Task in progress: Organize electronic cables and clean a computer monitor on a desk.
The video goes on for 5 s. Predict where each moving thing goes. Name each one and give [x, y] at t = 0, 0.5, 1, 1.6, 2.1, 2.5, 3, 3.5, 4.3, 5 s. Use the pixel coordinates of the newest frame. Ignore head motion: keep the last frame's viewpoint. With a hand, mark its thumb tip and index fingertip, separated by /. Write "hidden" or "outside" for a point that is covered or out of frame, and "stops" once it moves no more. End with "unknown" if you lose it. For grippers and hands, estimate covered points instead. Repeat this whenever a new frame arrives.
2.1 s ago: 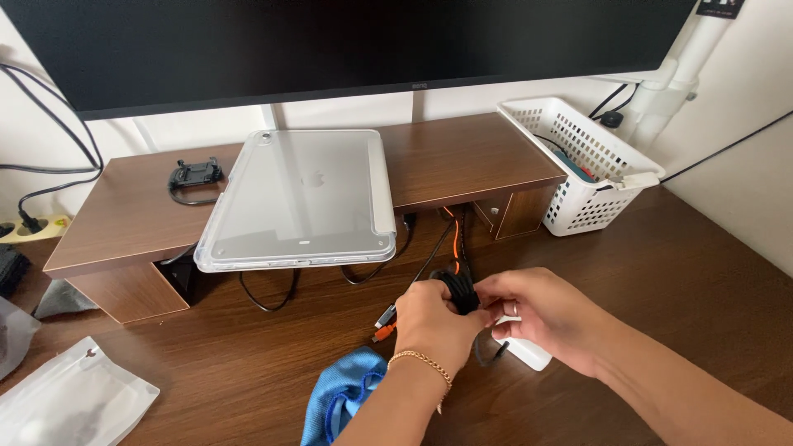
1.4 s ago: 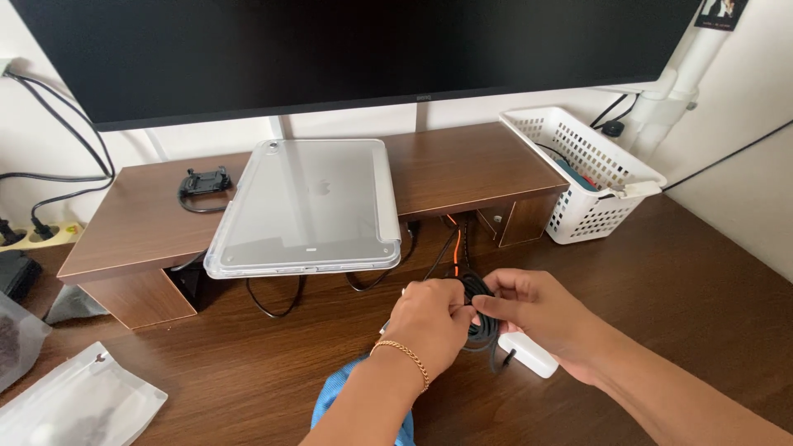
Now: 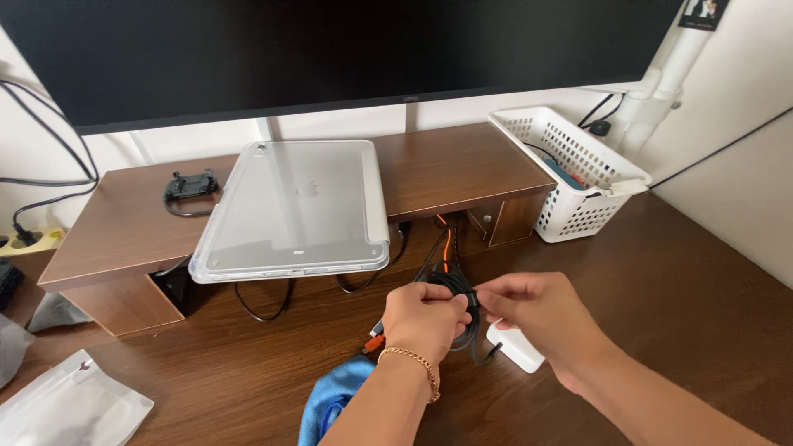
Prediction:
coiled black cable with white charger: [458, 307] [498, 264] [573, 225] [593, 228] [607, 151] [575, 164] stops
silver tablet in clear case: [299, 207] [299, 207] [299, 207] [299, 207] [299, 207] [303, 201] [320, 198] [331, 197] [367, 193] [489, 160]
left hand: [463, 299]/[454, 301] [460, 303]/[478, 328] [525, 281]/[519, 287] [519, 300]/[461, 247] [408, 231]/[433, 283] [352, 242]/[352, 269] [373, 231]/[379, 244] [397, 234]/[394, 241] [299, 268]/[317, 270] [455, 207]/[458, 221]
right hand: [482, 297]/[476, 302] [517, 252]/[515, 260] [603, 187]/[589, 202] [601, 222]/[590, 211] [613, 146]/[605, 136] [571, 161]/[578, 142] [577, 166]/[586, 176] [494, 191]/[483, 196] [449, 215]/[439, 220] [575, 172]/[568, 180]

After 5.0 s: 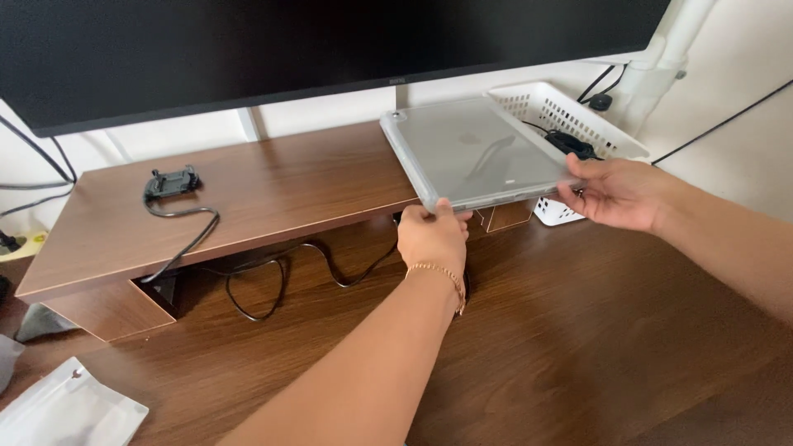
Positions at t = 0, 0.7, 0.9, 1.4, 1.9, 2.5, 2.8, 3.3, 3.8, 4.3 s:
silver tablet in clear case: [473, 149] [466, 151] [463, 146] [461, 153] stops
blue microfiber cloth: [377, 426] [377, 426] [377, 426] [377, 426] [377, 426] [476, 372] [502, 339] [474, 328] [502, 219] hidden
left hand: [441, 199]/[445, 213] [427, 203]/[432, 213] [430, 203]/[435, 210] [434, 211]/[442, 219] [363, 291]/[360, 285] [487, 319]/[467, 301] [435, 314]/[442, 281] [472, 222]/[491, 223] [464, 142]/[468, 148] outside
right hand: [567, 156]/[560, 165] [560, 171]/[542, 179] [559, 167]/[544, 174] [563, 171]/[544, 181] [421, 428]/[432, 413] [500, 296]/[509, 289] [579, 313]/[542, 282] [511, 253]/[494, 232] [519, 172]/[518, 181] [483, 34]/[484, 82]

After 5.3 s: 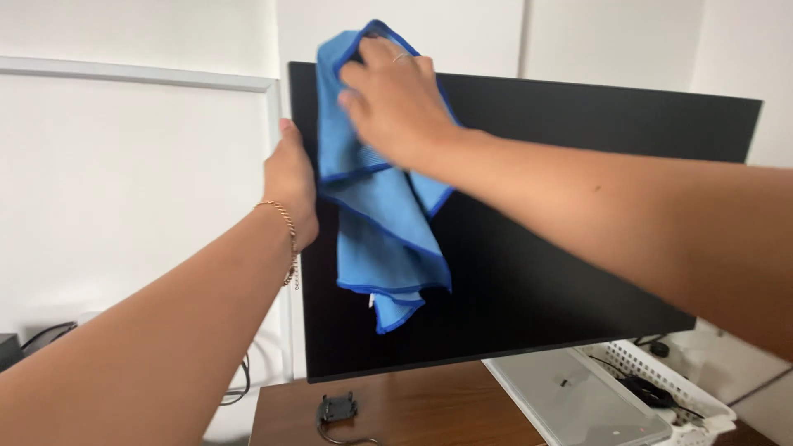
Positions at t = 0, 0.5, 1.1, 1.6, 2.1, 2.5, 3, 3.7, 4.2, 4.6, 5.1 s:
blue microfiber cloth: [378, 180] [475, 191] [442, 196] [680, 222] [655, 188] [699, 258] [690, 234] [677, 328] [710, 221] [669, 314] [659, 257]
left hand: [279, 124]/[292, 148] [259, 132]/[261, 164] [267, 133]/[271, 149] [260, 135]/[259, 146] [256, 130]/[271, 136] [258, 132]/[279, 133] [254, 169]/[250, 176] [248, 248]/[254, 276] [249, 248]/[250, 280] [252, 243]/[254, 278] [275, 268]/[259, 312]
right hand: [338, 111]/[344, 86] [444, 151]/[437, 109] [392, 165]/[399, 129] [640, 178]/[662, 142] [589, 157]/[601, 122] [654, 231]/[672, 199] [649, 197]/[670, 169] [646, 322]/[664, 289] [660, 187]/[685, 150] [634, 304]/[644, 272] [617, 237]/[623, 207]

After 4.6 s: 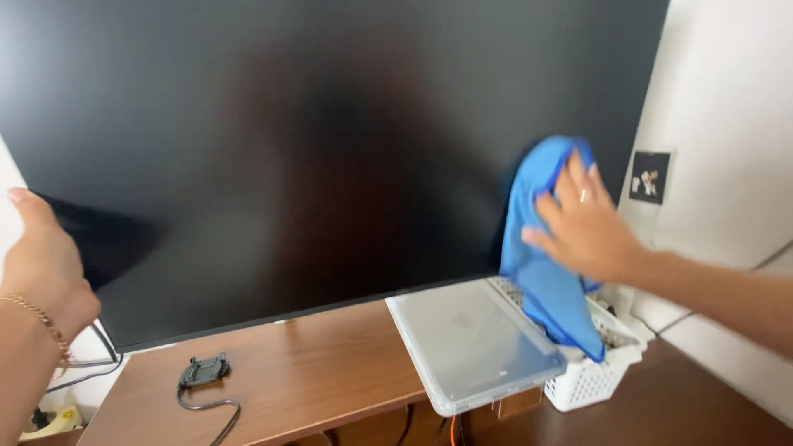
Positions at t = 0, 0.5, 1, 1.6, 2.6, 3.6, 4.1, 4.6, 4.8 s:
blue microfiber cloth: [551, 245] [532, 178] [528, 161] [472, 289] [443, 193] [408, 146] [342, 307] [400, 154] [287, 194]
left hand: [7, 192]/[66, 235] [38, 221]/[68, 273] [82, 248]/[73, 278] [74, 246]/[72, 277] [83, 254]/[87, 275] [65, 259]/[94, 297] [71, 265]/[112, 286] [21, 293]/[82, 297] [8, 301]/[82, 297]
right hand: [526, 236]/[543, 199] [502, 158]/[508, 119] [518, 132]/[506, 100] [478, 262]/[424, 253] [463, 150]/[440, 124] [396, 80]/[377, 57] [347, 276]/[298, 281] [393, 78]/[363, 53] [284, 167]/[224, 141]

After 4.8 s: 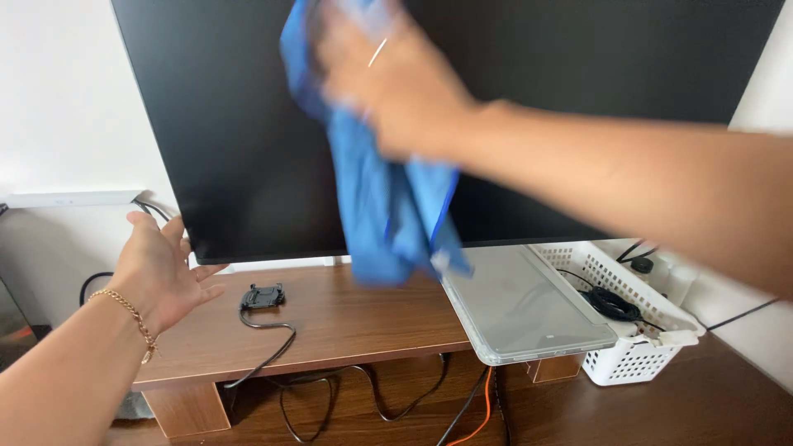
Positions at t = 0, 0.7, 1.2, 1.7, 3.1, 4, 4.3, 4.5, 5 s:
blue microfiber cloth: [378, 142] [343, 127] [277, 282] [384, 288] [438, 198] [422, 127] [463, 100] [618, 76] [565, 50]
left hand: [137, 208]/[183, 219] [152, 203]/[192, 215] [131, 224]/[199, 223] [193, 228]/[186, 226] [191, 231]/[204, 247] [199, 213]/[194, 251] [172, 111]/[151, 126] [177, 71]/[144, 78] [184, 85]/[157, 98]
right hand: [379, 116]/[332, 84] [346, 25]/[320, 13] [267, 260]/[238, 268] [420, 270]/[383, 260] [476, 192]/[498, 99] [410, 96]/[410, 27] [488, 64]/outside [638, 19]/outside outside

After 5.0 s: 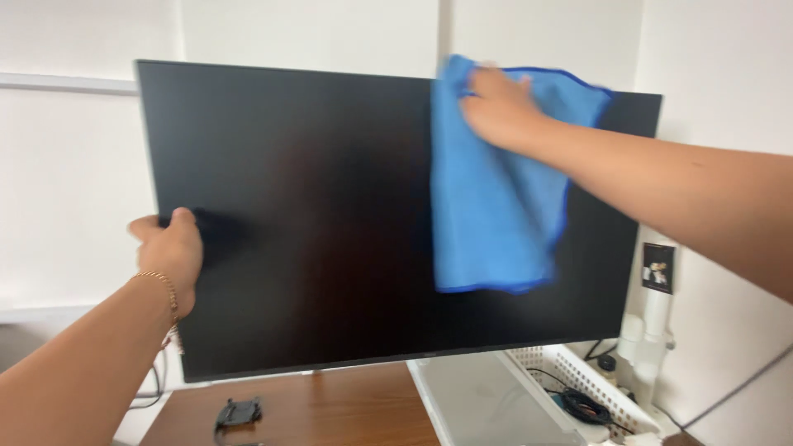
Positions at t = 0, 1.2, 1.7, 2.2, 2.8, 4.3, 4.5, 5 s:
blue microfiber cloth: [502, 180] [609, 209] [509, 343] outside outside outside outside outside
black clip-on charging cradle with cord: [239, 413] [239, 413] [239, 413] [239, 413] [222, 416] [70, 423] [125, 409] [202, 404]
left hand: [180, 217]/[152, 226] [204, 226]/[149, 227] [214, 318]/[183, 343] outside outside [79, 406]/[93, 410] [86, 400]/[122, 404] [204, 418]/[210, 411]
right hand: [467, 102]/[462, 91] [606, 178]/[622, 155] [530, 303]/[532, 278] [406, 420]/[414, 391] [383, 425]/[394, 390] outside outside outside

